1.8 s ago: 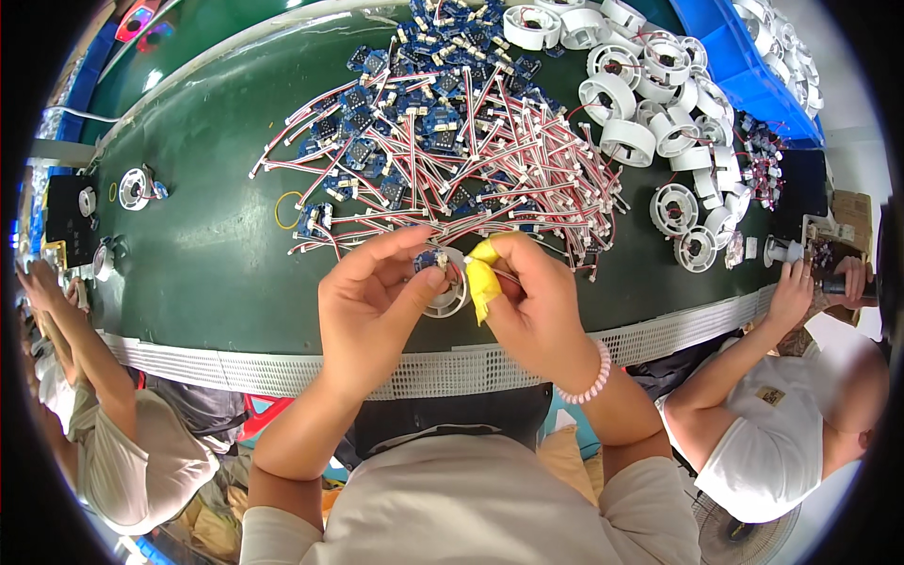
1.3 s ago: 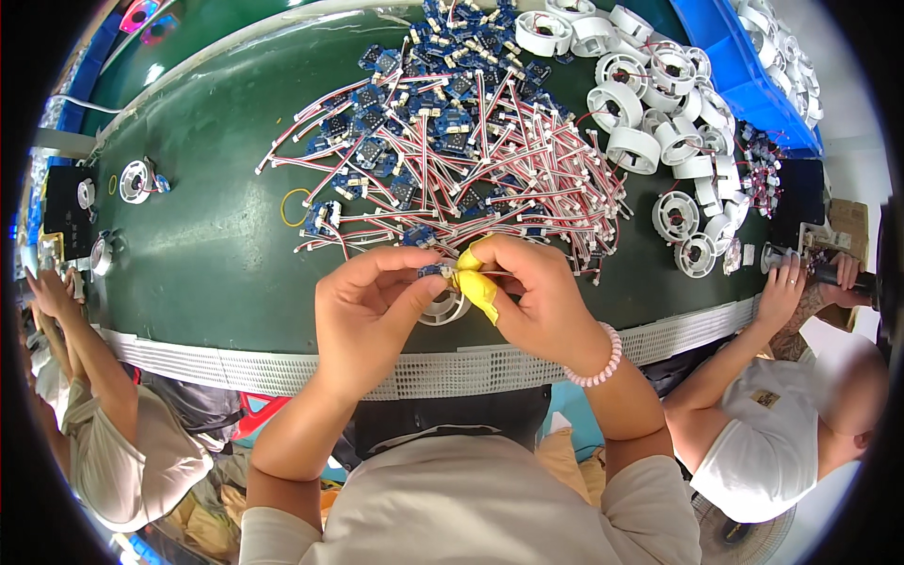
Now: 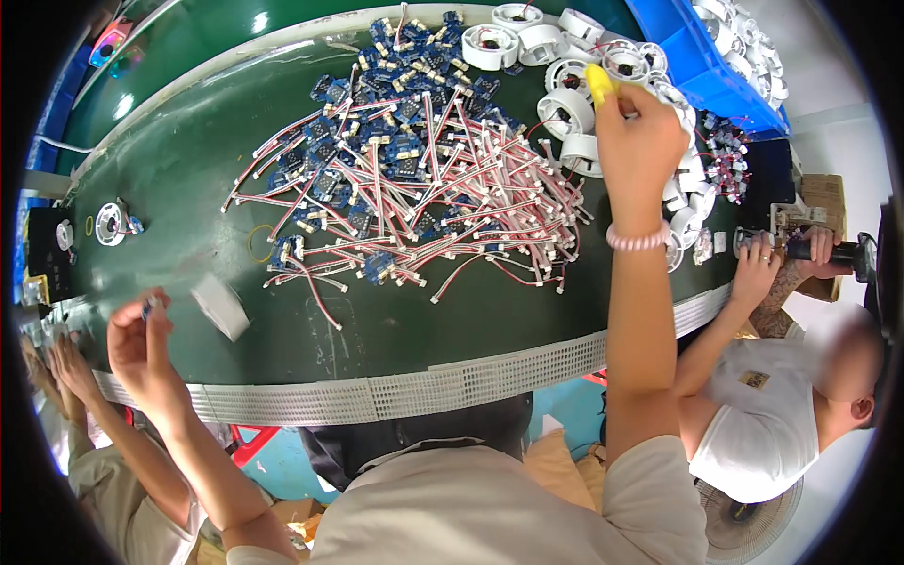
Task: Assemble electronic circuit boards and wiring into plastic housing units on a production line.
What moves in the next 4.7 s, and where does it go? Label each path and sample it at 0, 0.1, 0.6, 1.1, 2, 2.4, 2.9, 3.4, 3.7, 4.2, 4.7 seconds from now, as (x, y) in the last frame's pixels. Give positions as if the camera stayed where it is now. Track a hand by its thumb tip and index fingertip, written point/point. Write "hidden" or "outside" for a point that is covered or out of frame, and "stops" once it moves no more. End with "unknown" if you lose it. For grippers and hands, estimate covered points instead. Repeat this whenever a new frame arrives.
white round plastic housing: (220, 307) (166, 265) (115, 263) stops
white round plastic housing: (568, 79) (568, 79) (569, 60) (426, 283) (413, 303) (428, 308) (443, 317) (441, 334) (421, 335) (404, 329) (433, 317)
small blue circuit board: hidden hidden (387, 268) (386, 311) (382, 331) (400, 342) (414, 333) (419, 331) (375, 322) (354, 309) (406, 307)
left hand: (156, 311)/(147, 299) (147, 279)/(131, 261) (378, 272)/(381, 253) (387, 326)/(389, 298) (380, 341)/(378, 323) (391, 349)/(393, 334) (411, 341)/(410, 324) (411, 337)/(413, 326) (377, 327)/(374, 313) (353, 313)/(355, 291) (415, 323)/(403, 285)
right hand: (605, 95)/(613, 92) (588, 80)/(594, 79) (621, 62)/(617, 47) (432, 329)/(418, 303) (419, 346)/(401, 324) (433, 349)/(418, 333) (441, 350)/(439, 332) (437, 376)/(434, 341) (464, 292)/(449, 274) (432, 274)/(422, 252) (445, 327)/(448, 305)

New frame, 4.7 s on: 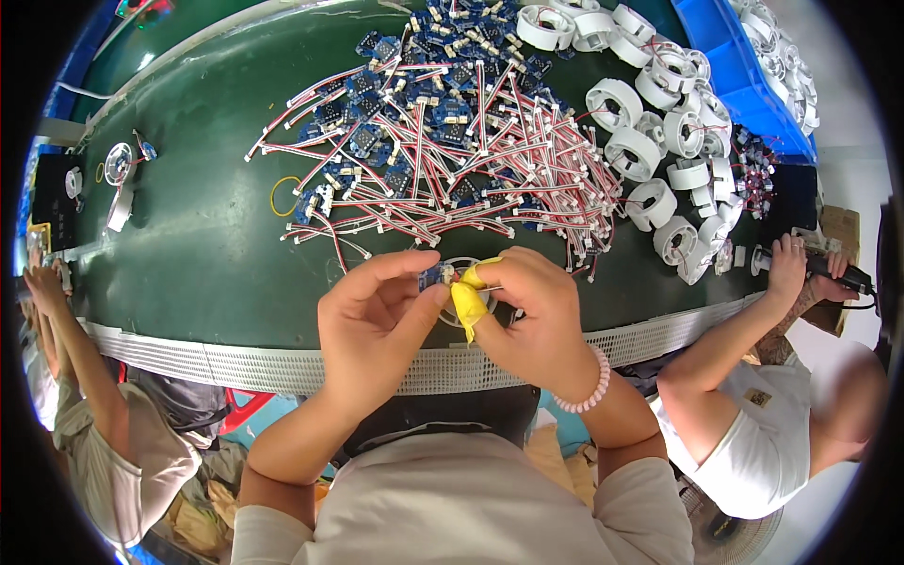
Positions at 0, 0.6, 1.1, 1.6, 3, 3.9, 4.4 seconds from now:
white round plastic housing: (463, 290) (437, 291) (431, 297) (424, 304) (197, 235) (154, 175) (154, 175)
small blue circuit board: (432, 277) (431, 275) (426, 283) (424, 283) (153, 240) hidden hidden
red and white connector cable: (489, 290) (494, 282) (491, 293) (486, 299) (225, 203) (177, 141) (177, 141)
white round plastic housing: (651, 203) (651, 203) (651, 203) (651, 203) (647, 202) (521, 285) (491, 280)
left hand: (439, 295)/(432, 253) (436, 294)/(433, 255) (436, 300)/(432, 259) (432, 305)/(428, 264) (161, 241)/(149, 224) (340, 251)/(331, 217) (336, 267)/(331, 235)
right hand: (471, 303)/(478, 279) (463, 291)/(463, 273) (460, 298)/(463, 278) (458, 298)/(462, 283) (648, 212)/(640, 192) (539, 280)/(535, 251) (497, 281)/(508, 258)

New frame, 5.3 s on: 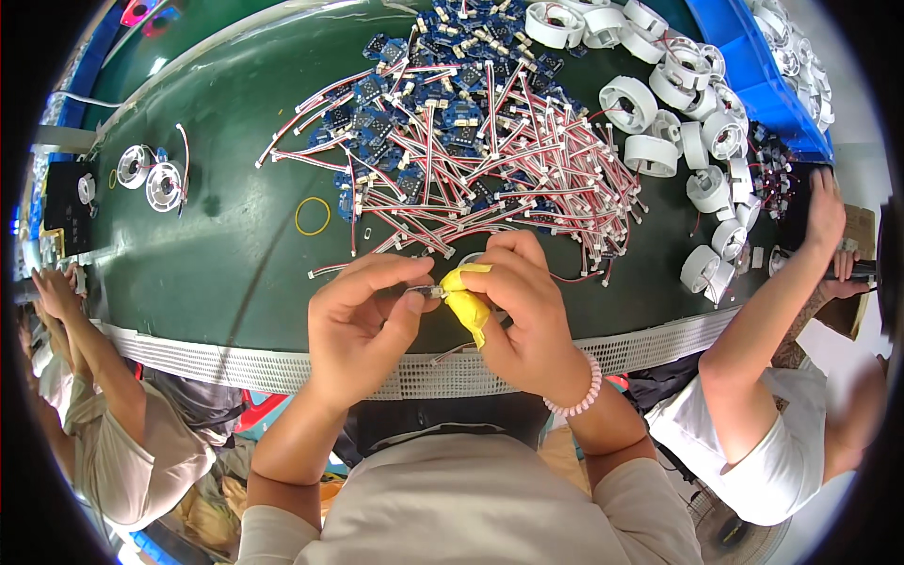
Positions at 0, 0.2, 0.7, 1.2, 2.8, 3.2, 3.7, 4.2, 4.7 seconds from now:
white round plastic housing: (475, 266) (472, 269) (477, 297) (194, 207) (170, 278) stops
small blue circuit board: (422, 291) (439, 300) (439, 309) hidden (189, 330) stops
white round plastic housing: (650, 155) (650, 155) (650, 155) (650, 155) (644, 173) (523, 301) (359, 249) (244, 210) (152, 218)
blue circuit board with cable: hidden hidden hidden hidden (385, 285) (448, 287) (426, 295) (181, 243) (188, 204)
left hand: (418, 297)/(426, 264) (432, 311)/(442, 289) (433, 315)/(439, 304) (169, 236)/(162, 218) (396, 295)/(388, 269) (444, 292)/(453, 273) (429, 305)/(432, 285) (176, 254)/(172, 237) (332, 274)/(307, 218)
right hand: (472, 306)/(456, 277) (474, 311)/(459, 283) (471, 346)/(469, 312) (646, 204)/(642, 188) (660, 175)/(673, 153) (482, 301)/(487, 280) (461, 323)/(461, 305) (701, 237)/(764, 220) (626, 186)/(673, 139)

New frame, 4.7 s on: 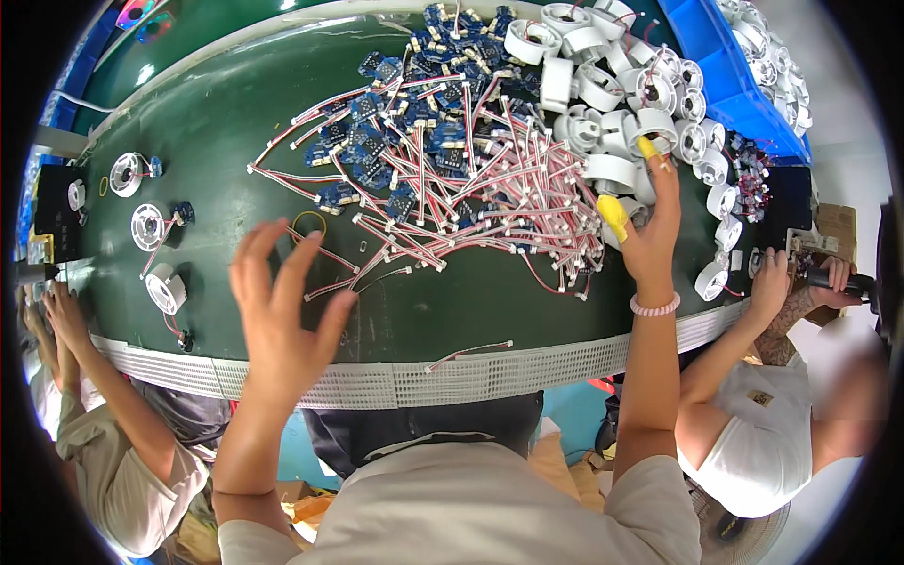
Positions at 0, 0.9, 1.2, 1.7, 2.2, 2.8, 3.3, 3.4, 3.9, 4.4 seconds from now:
white round plastic housing: (710, 280) (722, 261) (630, 245) (607, 261) (600, 261) (454, 350) (443, 354) (441, 352) (423, 336) (401, 314)
blue circuit board with cable: hidden hidden (365, 151) (256, 311) (403, 342) (397, 331) (392, 322) (400, 321) (421, 324) (336, 309)
left hand: (326, 287)/(303, 232) (388, 144)/(396, 106) (366, 168)/(380, 123) (268, 319)/(247, 294) (403, 352)/(398, 331) (405, 337)/(430, 321) (396, 331)/(393, 298) (402, 331)/(398, 301) (410, 332)/(409, 319) (323, 319)/(316, 307)
right hand: (606, 198)/(650, 152) (707, 243)/(723, 241) (617, 253)/(643, 214) (643, 250)/(653, 234) (621, 254)/(636, 243) (453, 335)/(427, 305) (442, 337)/(433, 307) (442, 336)/(432, 309) (457, 342)/(438, 312) (473, 347)/(469, 306)

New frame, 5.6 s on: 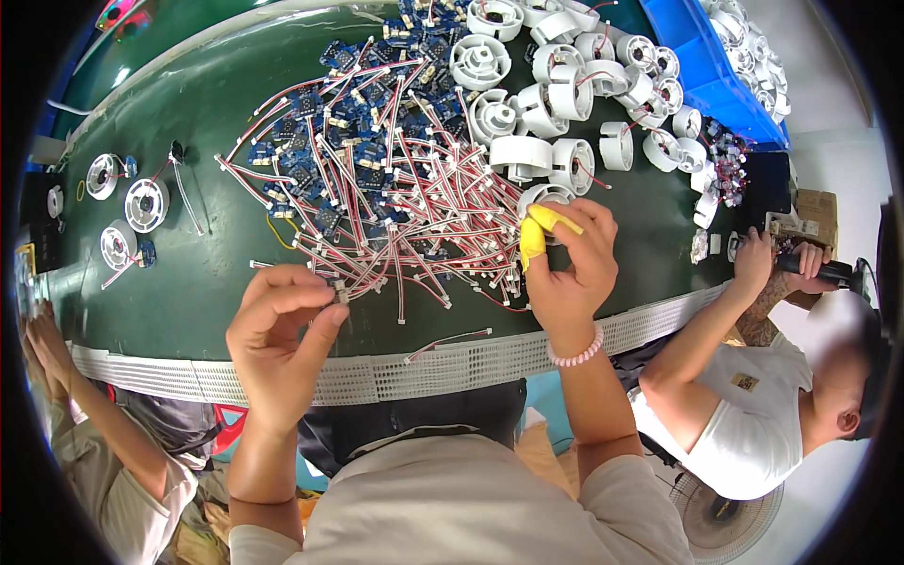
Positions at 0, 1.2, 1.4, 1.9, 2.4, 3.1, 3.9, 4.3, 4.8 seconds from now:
white round plastic housing: (544, 206) (322, 292) (285, 308) (141, 247) stops
blue circuit board with cable: (336, 294) (218, 310) (198, 313) (171, 286) stops
white round plastic housing: (572, 165) (572, 165) (572, 165) (571, 178) (571, 183) (568, 179) (553, 241) (439, 226) (266, 213)
blue circuit board with cable: hidden hidden hidden hidden hidden hidden (328, 287) (382, 291) hidden
left hand: (339, 314)/(329, 286) (370, 325)/(378, 315) (196, 323)/(185, 302) (261, 194)/(260, 161) (302, 206)/(299, 186) (339, 172)/(351, 131) (344, 301)/(326, 276) (377, 303)/(381, 280) (369, 310)/(379, 300)
right hand: (525, 233)/(543, 219) (427, 338)/(423, 319) (569, 236)/(581, 211) (601, 191)/(599, 174) (575, 200)/(584, 178) (587, 230)/(596, 206) (558, 241)/(565, 224) (424, 304)/(406, 281) (413, 343)/(398, 309)

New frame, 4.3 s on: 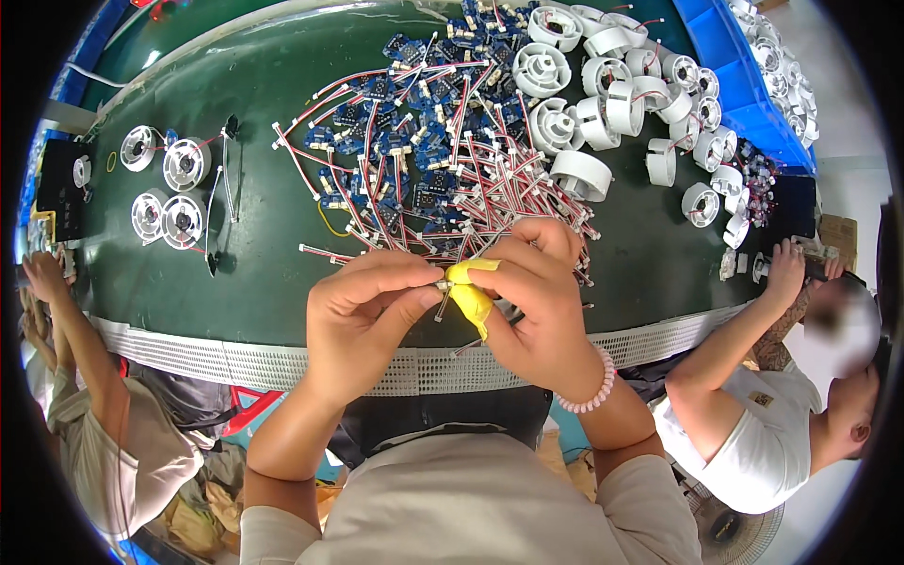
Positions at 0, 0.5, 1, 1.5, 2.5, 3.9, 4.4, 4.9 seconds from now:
white round plastic housing: (509, 225) (333, 195) (197, 182) (136, 189) stops
white round plastic housing: (581, 174) (581, 174) (593, 193) (536, 242) (680, 255) (723, 266) stops
white round plastic housing: (701, 203) (701, 203) (701, 203) (701, 203) (701, 203) (648, 255) (497, 275) (487, 272)
blue circuit board with cable: hidden hidden hidden hidden hidden (431, 178) (442, 302) (440, 305)
left hand: (432, 297)/(440, 274) (423, 303)/(438, 294) (209, 203)/(197, 169) (484, 229)/(509, 182) (520, 293)/(524, 199) (434, 188)/(436, 167) (440, 320)/(436, 290) (435, 309)/(440, 281)
right hand: (479, 301)/(466, 277) (466, 339)/(457, 304) (591, 225)/(612, 182) (570, 256)/(576, 210) (683, 287)/(690, 267) (667, 250)/(673, 235) (481, 309)/(489, 286) (474, 318)/(478, 299)

